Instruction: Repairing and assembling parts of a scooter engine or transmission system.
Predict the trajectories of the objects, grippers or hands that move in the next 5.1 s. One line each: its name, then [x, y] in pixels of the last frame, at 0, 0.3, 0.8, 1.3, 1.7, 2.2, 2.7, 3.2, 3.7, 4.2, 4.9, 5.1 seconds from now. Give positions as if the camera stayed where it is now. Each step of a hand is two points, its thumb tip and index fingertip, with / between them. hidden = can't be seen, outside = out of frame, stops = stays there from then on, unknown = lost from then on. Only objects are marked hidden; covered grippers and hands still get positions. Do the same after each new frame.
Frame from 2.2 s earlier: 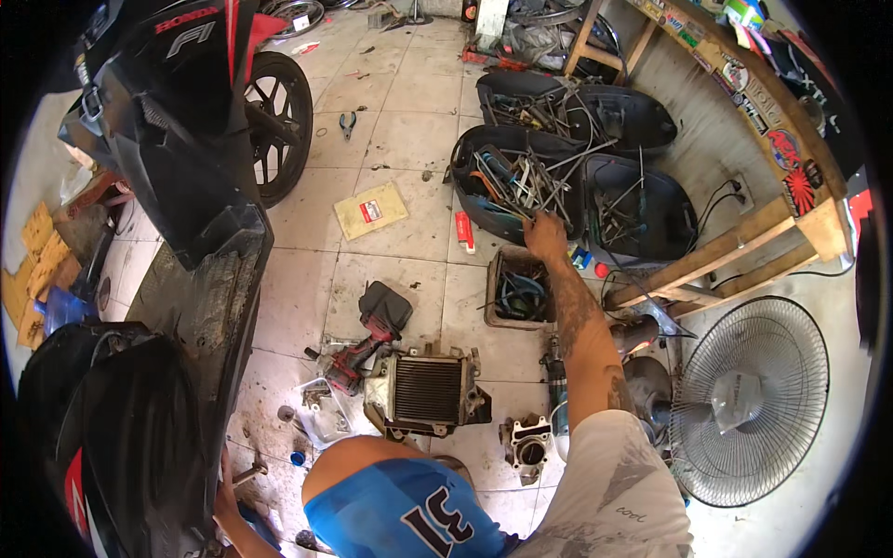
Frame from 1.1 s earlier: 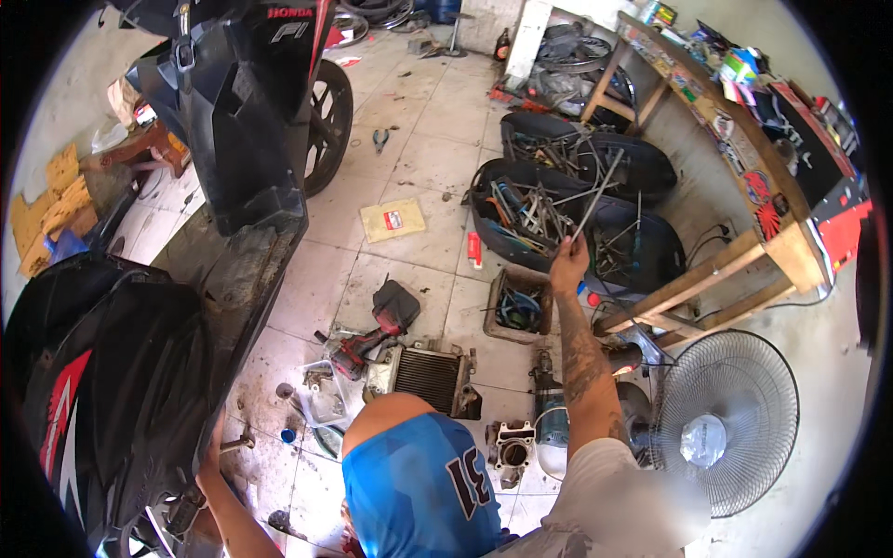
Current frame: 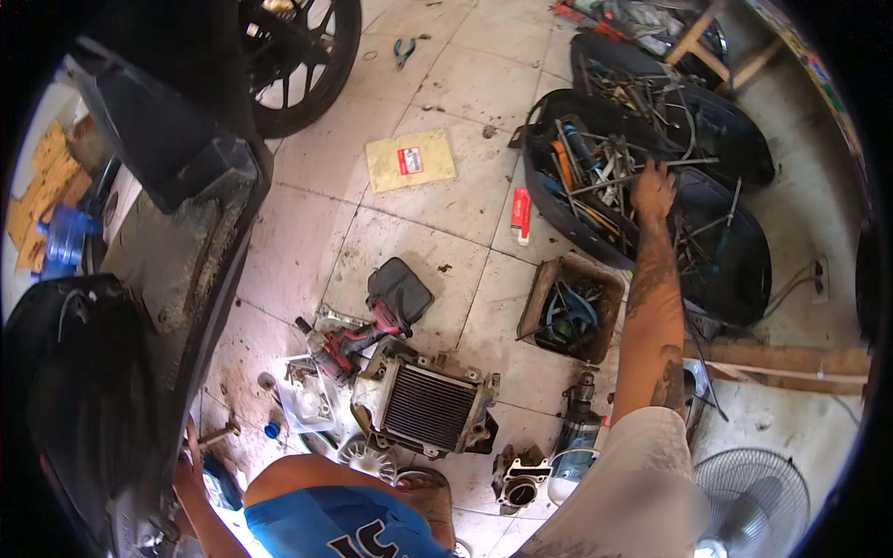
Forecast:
steel T-handle socket wrench: hidden hidden [634, 162] [390, 276] [325, 488] [264, 494] [215, 472] [193, 449] [206, 454] stops
left hand: [174, 448]/[172, 428] [171, 461]/[164, 444] [178, 442]/[180, 422] [175, 453]/[168, 435] [174, 420]/[169, 406] [166, 421]/[160, 407] [167, 413]/[162, 398] [165, 415]/[162, 406] [157, 425]/[155, 413] [190, 453]/[198, 440] [194, 447]/[194, 433] [190, 453]/[198, 442]
right hand: [646, 181]/[651, 166] [634, 179]/[633, 167] [661, 182]/[670, 171] [461, 269]/[466, 253] [321, 502]/[329, 488] [282, 515]/[287, 506] [258, 515]/[263, 501] [226, 476]/[243, 481] [232, 472]/[239, 468] [219, 479]/[231, 477] [218, 494]/[230, 486] [217, 485]/[228, 474]

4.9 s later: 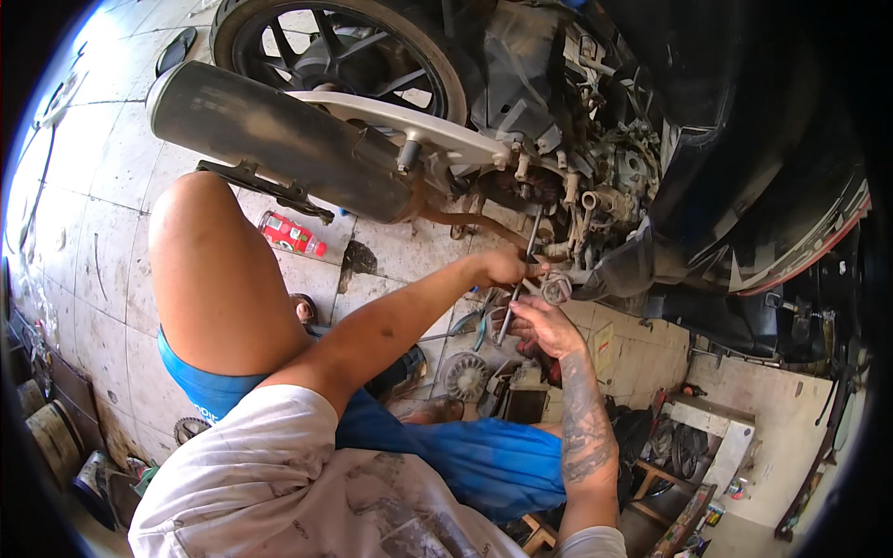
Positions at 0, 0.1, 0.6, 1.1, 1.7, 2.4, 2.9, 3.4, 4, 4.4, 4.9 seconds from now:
steel T-handle socket wrench: [522, 276] [531, 280] [524, 285] [525, 274] [526, 283] [524, 299] [541, 286] [548, 278] [534, 279] [541, 284] [544, 279]
left hand: [539, 269]/[543, 266] [539, 267]/[541, 272] [544, 266]/[543, 271] [541, 248]/[539, 255] [544, 256]/[541, 263] [547, 238]/[546, 246] [558, 231]/[549, 234] [558, 243]/[569, 237] [543, 307]/[528, 323] [549, 308]/[531, 319] [543, 321]/[538, 334]
right hand: [516, 303]/[509, 305] [521, 301]/[516, 302] [522, 300]/[515, 299] [512, 338]/[494, 335] [524, 349]/[500, 354] [494, 361]/[522, 339] [514, 359]/[533, 342] [524, 337]/[542, 325] [492, 373]/[514, 349] [505, 370]/[538, 349] [524, 361]/[515, 348]

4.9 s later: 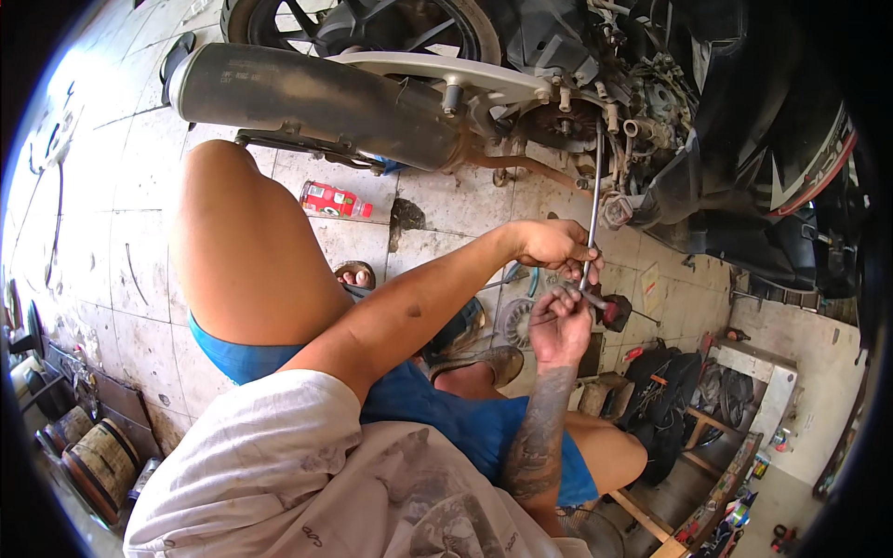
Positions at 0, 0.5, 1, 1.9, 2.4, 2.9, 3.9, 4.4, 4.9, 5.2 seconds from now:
left hand: [600, 253]/[596, 267] [604, 248]/[595, 266] [609, 249]/[599, 265] [603, 254]/[594, 271] [610, 248]/[598, 264] [611, 236]/[602, 251] [612, 237]/[609, 223] [616, 246]/[614, 207] [599, 208]/[601, 189] [659, 315]/[653, 294]
right hand: [585, 295]/[574, 284] [566, 294]/[552, 303] [598, 290]/[577, 284] [595, 301]/[585, 291] [600, 304]/[608, 286] [549, 301]/[555, 281] [565, 286]/[564, 281] [578, 275]/[598, 276] [586, 250]/[576, 252] [584, 262]/[577, 269]

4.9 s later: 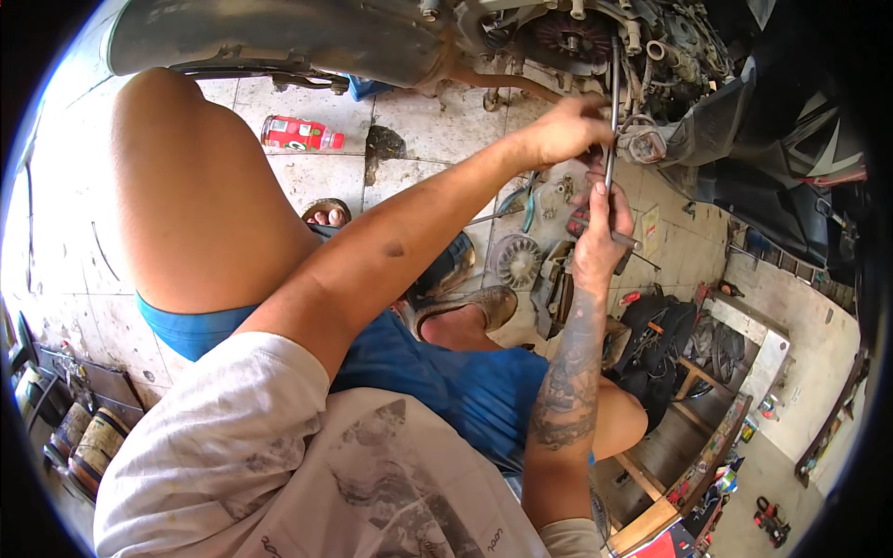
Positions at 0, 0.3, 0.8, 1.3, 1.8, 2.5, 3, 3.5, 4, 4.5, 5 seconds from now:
steel T-handle socket wrench: [611, 146] [617, 129] [612, 133] [634, 117] [572, 151] [577, 140] [565, 139] [584, 148] stops
left hand: [617, 137]/[618, 116] [694, 276]/[689, 249] [685, 292]/[680, 272] [672, 219]/[654, 209] [571, 74]/[583, 72] [574, 62]/[588, 70] [574, 61]/[584, 66] [580, 64]/[586, 67] [575, 59]/[585, 66] [589, 187]/[589, 198] [590, 188]/[582, 194]
right hand: [599, 184]/[586, 186] [595, 198]/[586, 206] [590, 194]/[584, 224] [603, 201]/[583, 193] [558, 214]/[547, 215] [573, 194]/[563, 193] [551, 189]/[540, 185] [578, 200]/[571, 191] [571, 190]/[578, 187] [544, 202]/[564, 191] [554, 200]/[563, 193]

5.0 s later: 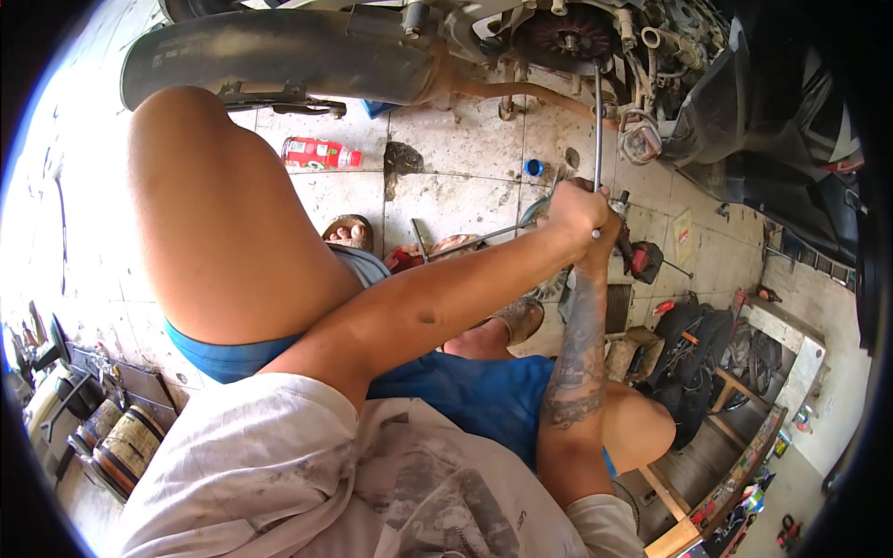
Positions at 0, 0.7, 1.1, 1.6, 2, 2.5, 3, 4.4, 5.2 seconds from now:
steel T-handle socket wrench: [599, 146] [458, 226] [452, 241] [461, 241] [457, 247] [457, 238] [464, 212] [447, 209] [447, 209]
round metal flywheel rotor: [453, 250] [453, 250] [453, 250] [453, 250] [453, 250] [453, 250] [453, 250] [591, 221] [537, 221]
left hand: [605, 192]/[597, 199] [477, 233]/[476, 234] [457, 259]/[443, 257] [462, 255]/[453, 250] [454, 257]/[448, 248] [459, 248]/[451, 241] [463, 207]/[466, 200] [581, 196]/[567, 196] [544, 214]/[542, 195]
right hand: [565, 207]/[576, 199] [591, 100]/[624, 72] [580, 90]/[620, 70] [643, 63]/[636, 69] [638, 51]/[621, 64] [635, 55]/[625, 63] [504, 249]/[512, 259] [565, 201]/[539, 182] [494, 192]/[493, 197]

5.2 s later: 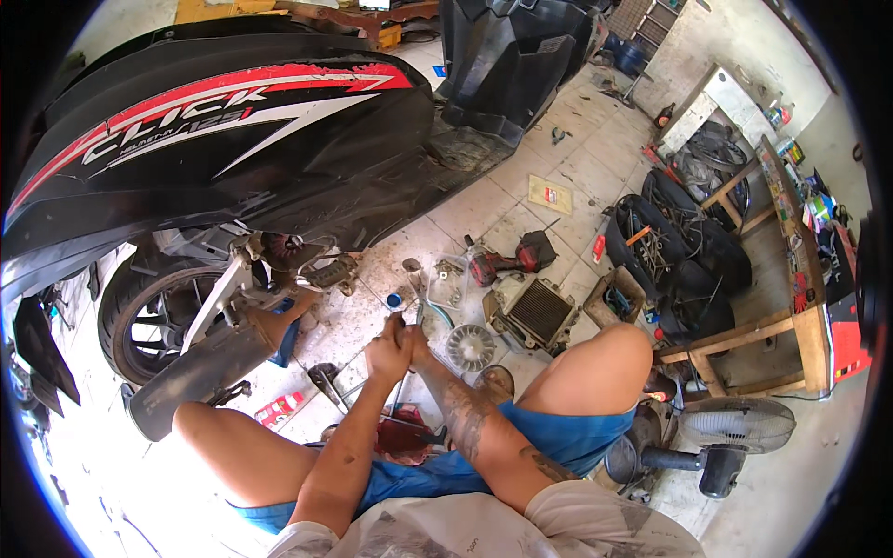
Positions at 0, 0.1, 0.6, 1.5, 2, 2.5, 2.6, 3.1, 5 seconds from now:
round metal flywheel rotor: [399, 336] [407, 333] [384, 374] [420, 406] [402, 398] [461, 395] [456, 402] [434, 412] [385, 360]
pale finned cooling fan: [470, 347] [470, 347] [470, 347] [470, 347] [470, 347] [470, 347] [470, 347] [470, 347] [423, 349]
left hand: [404, 326]/[397, 316] [411, 330]/[407, 314] [339, 356]/[342, 347] [329, 386]/[333, 376] [278, 173]/[280, 160] [301, 174]/[302, 156] [298, 177]/[300, 159] [276, 204]/[277, 187] [358, 322]/[408, 308]
right hand: [385, 339]/[392, 342] [389, 331]/[392, 336] [379, 362]/[400, 359] [405, 397]/[403, 387] [409, 385]/[409, 370] [460, 388]/[462, 372] [455, 394]/[457, 380] [432, 426]/[437, 410] [473, 342]/[476, 339]

